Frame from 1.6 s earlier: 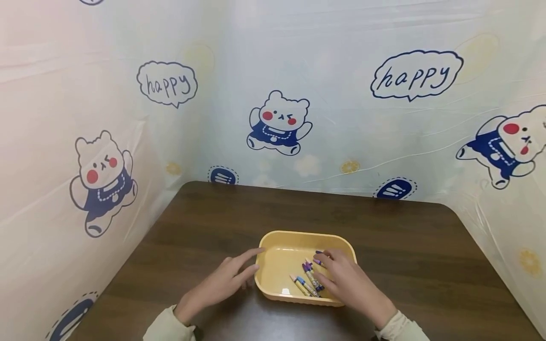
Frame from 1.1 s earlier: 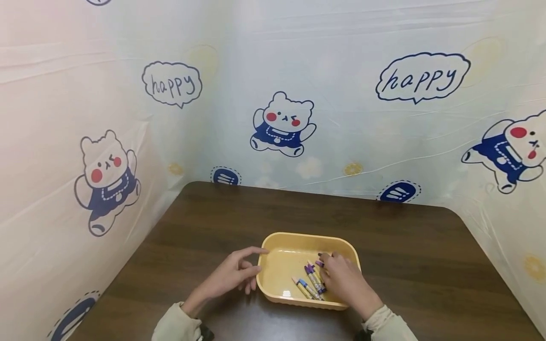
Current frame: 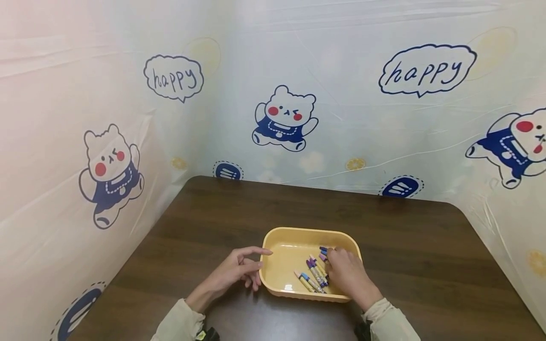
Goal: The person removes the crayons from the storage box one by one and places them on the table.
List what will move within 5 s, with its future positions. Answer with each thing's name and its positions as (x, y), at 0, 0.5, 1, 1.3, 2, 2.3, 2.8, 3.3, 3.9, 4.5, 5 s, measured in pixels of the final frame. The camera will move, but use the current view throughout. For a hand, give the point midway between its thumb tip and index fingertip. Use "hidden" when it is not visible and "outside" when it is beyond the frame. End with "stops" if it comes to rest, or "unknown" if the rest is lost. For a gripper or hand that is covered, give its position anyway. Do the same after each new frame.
light purple crayon: (324, 259) (327, 254) (338, 244) (344, 243) (373, 253) (371, 268) stops
right hand: (321, 263) (324, 260) (332, 249) (338, 248) (364, 252) (363, 268) (361, 272) (366, 266) (338, 244) (325, 255) (326, 258)

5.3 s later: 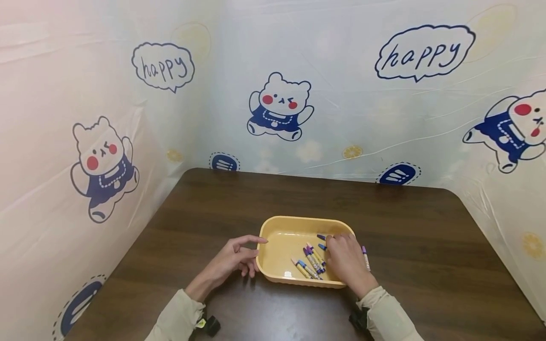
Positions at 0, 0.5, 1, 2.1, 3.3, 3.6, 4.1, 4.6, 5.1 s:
blue crayon: (323, 247) (322, 246) (329, 240) (375, 249) (369, 261) stops
right hand: (324, 250) (322, 249) (323, 244) (367, 246) (364, 260) (365, 260) (362, 248) (341, 235) (321, 237)

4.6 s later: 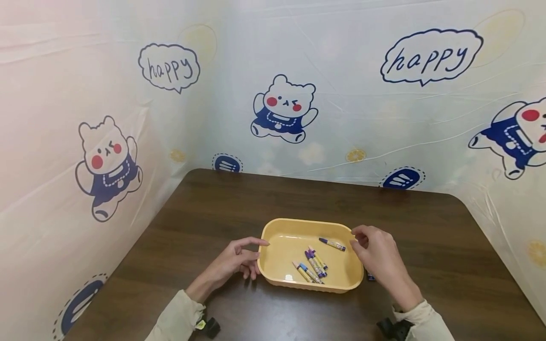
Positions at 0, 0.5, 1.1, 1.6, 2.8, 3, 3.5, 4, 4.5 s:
dark navy crayon: (333, 243) (333, 243) (322, 247) (321, 247) (341, 243) (351, 245) (374, 249) (380, 264) (377, 266)
right hand: (345, 239) (324, 241) (322, 253) (322, 254) (336, 248) (346, 249) (365, 252) (372, 264) (371, 266)

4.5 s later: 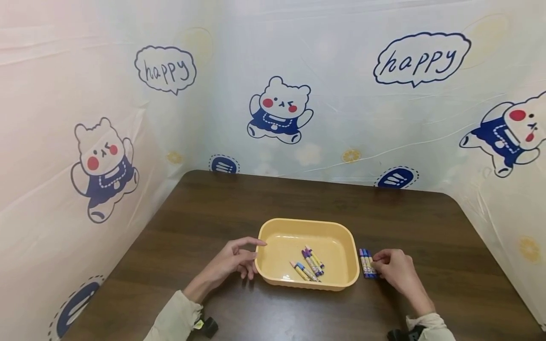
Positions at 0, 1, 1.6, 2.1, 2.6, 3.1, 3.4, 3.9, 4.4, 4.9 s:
peach crayon: (315, 259) (315, 259) (315, 259) (315, 259) (314, 257) (313, 259) (313, 255) (319, 250) (326, 241) (365, 242)
right hand: (366, 264) (366, 250) (340, 242) (310, 250) (306, 262) (307, 264) (306, 260) (310, 253) (320, 246) (358, 249)

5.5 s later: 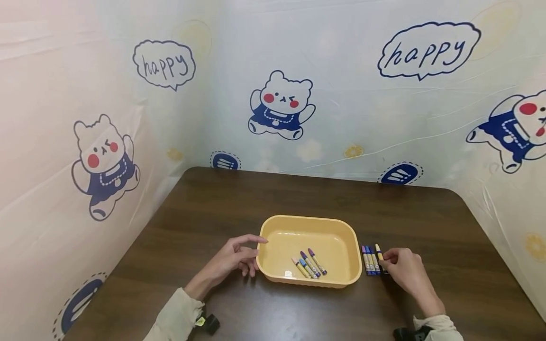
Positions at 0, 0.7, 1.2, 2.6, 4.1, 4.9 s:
right hand: (375, 262) (373, 263) (370, 258) (319, 253) (313, 266) (315, 258)

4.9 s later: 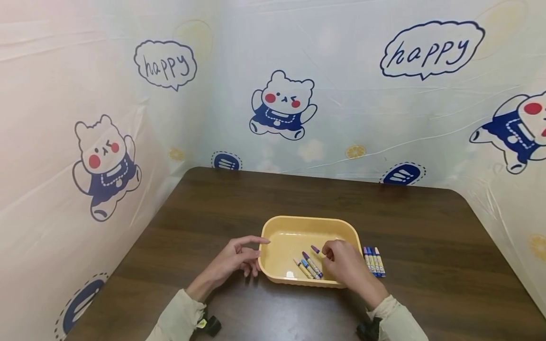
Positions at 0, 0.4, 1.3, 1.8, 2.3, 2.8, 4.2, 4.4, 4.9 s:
purple crayon: (322, 254) (336, 248) (390, 256) (383, 262) stops
right hand: (316, 259) (331, 253) (383, 259) (378, 264) (381, 264) (380, 250) (305, 266) stops

